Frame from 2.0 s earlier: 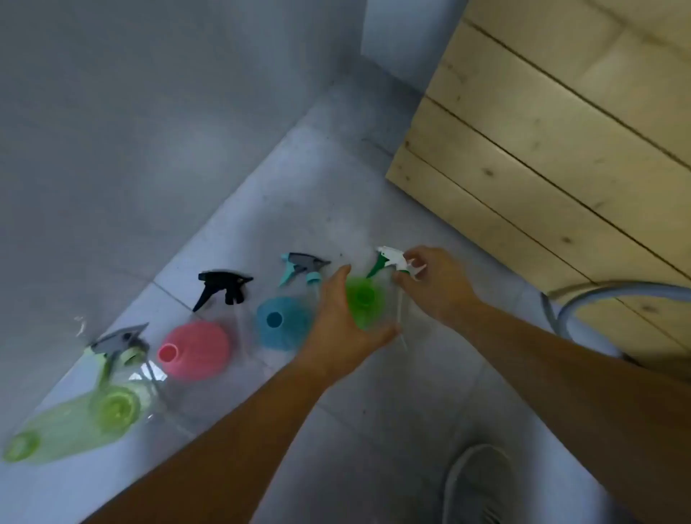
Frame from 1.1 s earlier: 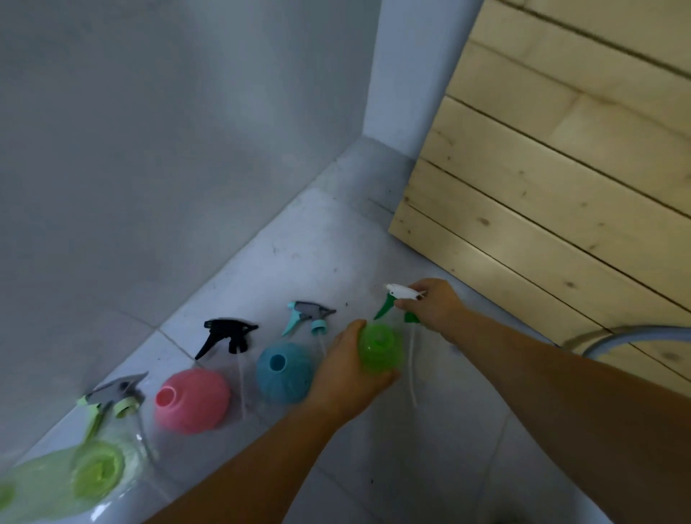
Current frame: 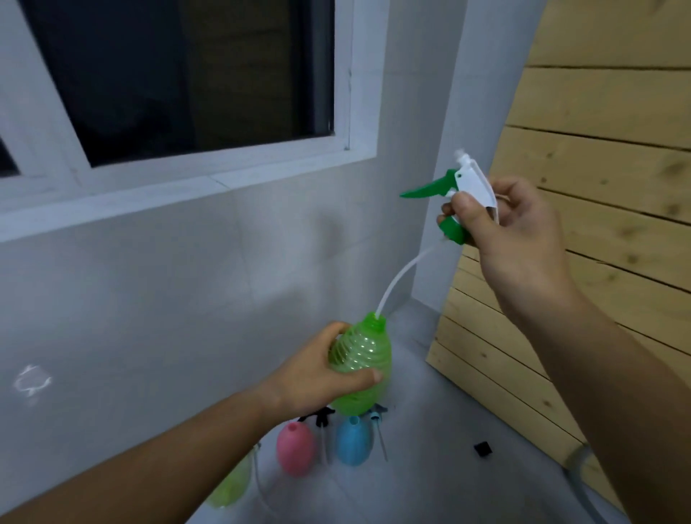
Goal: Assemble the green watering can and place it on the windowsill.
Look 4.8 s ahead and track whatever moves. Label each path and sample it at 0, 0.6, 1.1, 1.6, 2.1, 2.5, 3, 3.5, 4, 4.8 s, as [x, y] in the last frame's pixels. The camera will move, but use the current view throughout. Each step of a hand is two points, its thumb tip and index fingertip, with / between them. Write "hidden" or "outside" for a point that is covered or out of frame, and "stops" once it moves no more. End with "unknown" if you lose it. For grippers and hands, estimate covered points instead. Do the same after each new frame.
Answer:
green ribbed bottle: [362, 365] [378, 365] [377, 372] [381, 374] [386, 377] [388, 378] [388, 377] [378, 341] [372, 246] [322, 131]
white and green spray head: [469, 189] [401, 275] [399, 284] [405, 285] [410, 288] [410, 289] [405, 288] [384, 257] [364, 162] [316, 68]
left hand: [379, 378]/[364, 345] [398, 366]/[383, 341] [395, 367]/[387, 347] [399, 366]/[392, 348] [406, 368]/[396, 351] [408, 370]/[397, 351] [405, 373]/[396, 351] [399, 334]/[384, 313] [367, 242]/[373, 230] [334, 126]/[321, 124]
right hand: [456, 194]/[466, 188] [392, 288]/[397, 279] [401, 321]/[393, 294] [395, 315]/[388, 294] [394, 314]/[388, 294] [402, 320]/[394, 298] [407, 328]/[396, 307] [396, 299]/[404, 271] [382, 240]/[376, 219] [333, 124]/[333, 124]

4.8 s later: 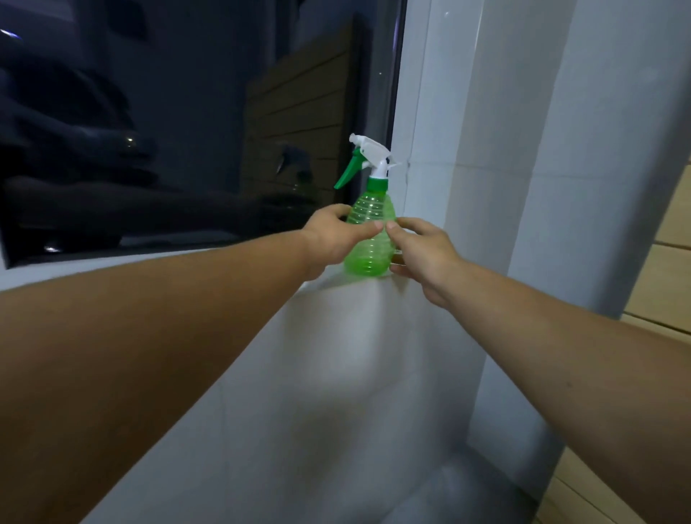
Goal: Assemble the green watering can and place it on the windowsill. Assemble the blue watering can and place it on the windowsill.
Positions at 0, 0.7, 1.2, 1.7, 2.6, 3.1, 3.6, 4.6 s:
grey and blue spray head: outside outside outside outside outside [610, 462] outside outside
left hand: [389, 227]/[368, 222] [386, 227]/[345, 217] outside outside outside outside outside outside
right hand: [387, 224]/[385, 224] [408, 264]/[412, 261] outside outside outside [613, 497]/[607, 474] outside outside

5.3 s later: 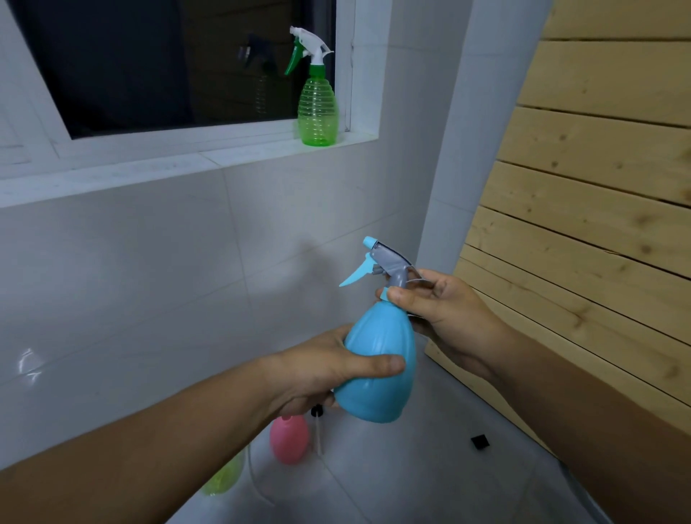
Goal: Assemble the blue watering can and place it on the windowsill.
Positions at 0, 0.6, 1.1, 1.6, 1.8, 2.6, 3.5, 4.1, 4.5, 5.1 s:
blue bottle: [377, 362] [382, 365] [388, 362] [381, 364] [386, 371] [359, 320] [267, 103] [255, 113] stops
grey and blue spray head: [389, 261] [384, 268] [384, 261] [382, 264] [375, 266] [343, 225] [242, 7] [231, 30] [237, 33] [237, 33]
left hand: [407, 365]/[395, 335] [403, 358]/[392, 351] [395, 339]/[398, 345] [403, 335]/[399, 333] [398, 355]/[405, 337] [378, 294]/[374, 288] [267, 88]/[255, 89] [255, 100]/[241, 98] [258, 97]/[225, 88] [315, 278]/[297, 274]
right hand: [388, 294]/[383, 281] [384, 298]/[381, 286] [386, 290]/[383, 284] [384, 293]/[380, 286] [384, 294]/[375, 286] [395, 273]/[381, 271] [290, 74]/[276, 79] [271, 86]/[263, 92] [276, 90]/[284, 89] [343, 262]/[336, 267]

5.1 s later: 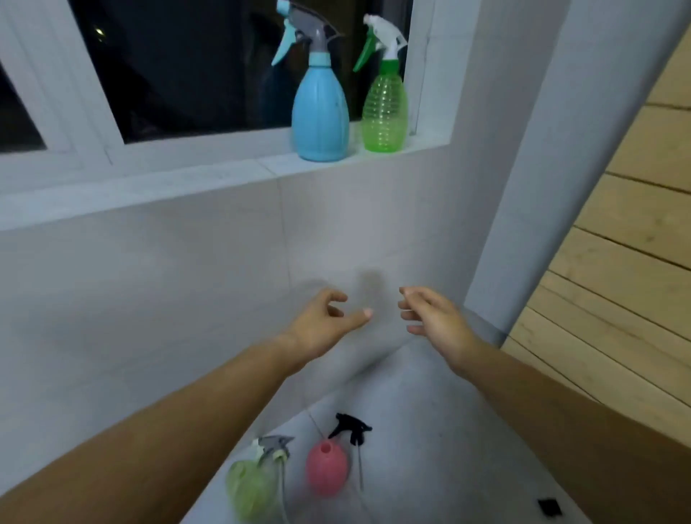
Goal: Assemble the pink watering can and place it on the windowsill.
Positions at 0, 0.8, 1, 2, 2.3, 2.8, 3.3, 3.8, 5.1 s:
pink bottle: [326, 467] [331, 463] [329, 464] [380, 436] [392, 421] [422, 438] [434, 430] [423, 443] [438, 451]
black spray head: [351, 427] [348, 426] [348, 426] [408, 346] [473, 269] [551, 242] [496, 312] [473, 333] [447, 323]
left hand: [374, 311]/[351, 301] [347, 484]/[324, 442] [346, 480]/[324, 444] [387, 463]/[373, 411] [398, 445]/[389, 385] [438, 470]/[430, 392] [459, 455]/[444, 380] [454, 457]/[443, 388] [461, 466]/[440, 409]
right hand: [407, 293]/[398, 298] [355, 428]/[362, 429] [343, 433]/[355, 431] [404, 355]/[410, 350] [461, 279]/[469, 272] [522, 263]/[536, 249] [479, 334]/[487, 318] [456, 352]/[451, 339] [446, 364]/[445, 343]

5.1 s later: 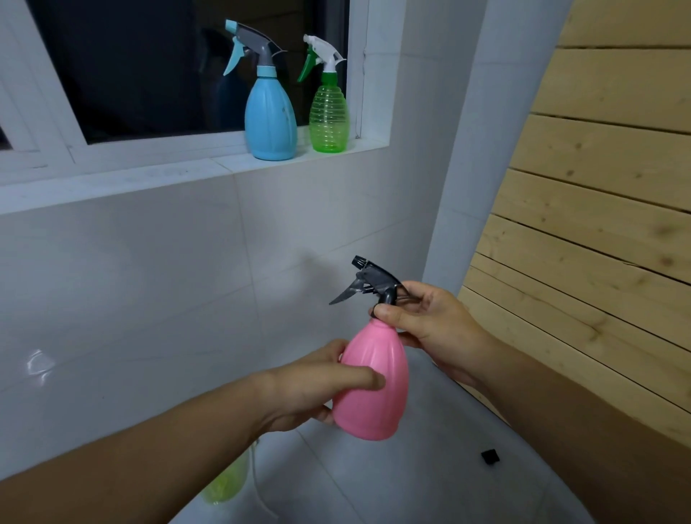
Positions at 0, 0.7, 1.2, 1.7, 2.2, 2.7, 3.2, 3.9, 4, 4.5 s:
pink bottle: [371, 381] [372, 377] [371, 374] [374, 376] [384, 371] [373, 372] [380, 374] [380, 379] [378, 380] [367, 375]
left hand: [385, 384]/[376, 354] [408, 377]/[368, 349] [398, 375]/[367, 348] [391, 377]/[377, 354] [386, 378]/[394, 359] [402, 367]/[392, 348] [385, 361]/[395, 359] [373, 363]/[394, 350] [376, 367]/[393, 352] [402, 373]/[370, 339]
right hand: [375, 312]/[376, 299] [373, 306]/[385, 298] [375, 306]/[378, 295] [371, 305]/[374, 295] [373, 296]/[376, 289] [371, 299]/[375, 293] [374, 298]/[377, 294] [370, 298]/[374, 302] [370, 299]/[372, 302] [362, 300]/[366, 297]

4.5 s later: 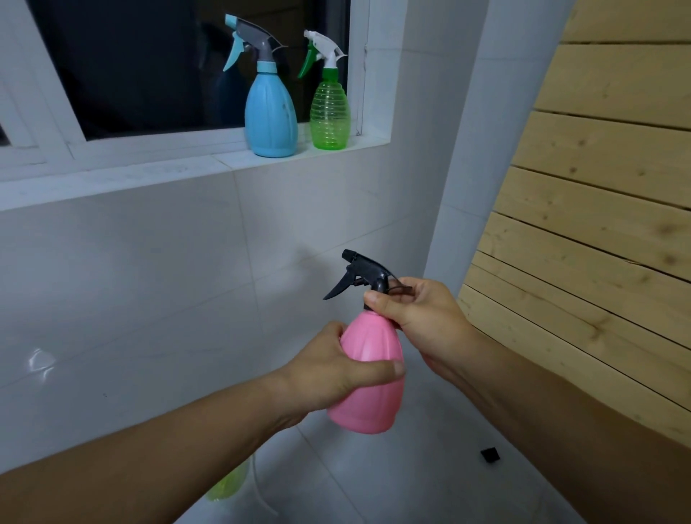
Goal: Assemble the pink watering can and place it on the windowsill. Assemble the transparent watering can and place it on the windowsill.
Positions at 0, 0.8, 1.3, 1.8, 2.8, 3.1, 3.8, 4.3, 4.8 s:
pink bottle: [368, 373] [359, 363] [287, 216] [207, 114] [201, 119] [201, 119] hidden hidden hidden
black spray head: [365, 271] [365, 260] [259, 106] [181, 7] [175, 28] [175, 28] hidden hidden hidden
transparent yellow-green bottle: [229, 482] [229, 482] [229, 482] [229, 482] [229, 482] [229, 482] [225, 476] [230, 475] [257, 428]
grey and pale green spray head: hidden [246, 430] [246, 430] [246, 430] [246, 430] [246, 430] [246, 430] [242, 432] [297, 348]
left hand: [404, 371]/[371, 337] [374, 351]/[359, 327] [288, 197]/[279, 184] [212, 104]/[192, 86] [197, 111]/[152, 94] [210, 237]/[201, 237] [226, 487]/[214, 436] [228, 469]/[221, 439] [252, 431]/[247, 402]
right hand: [363, 297]/[367, 295] [367, 290]/[366, 283] [308, 195]/[301, 170] [224, 85]/[218, 92] [245, 113]/[235, 120] [281, 245]/[280, 252] [248, 425]/[257, 421] [229, 441]/[247, 428] [286, 362]/[289, 357]

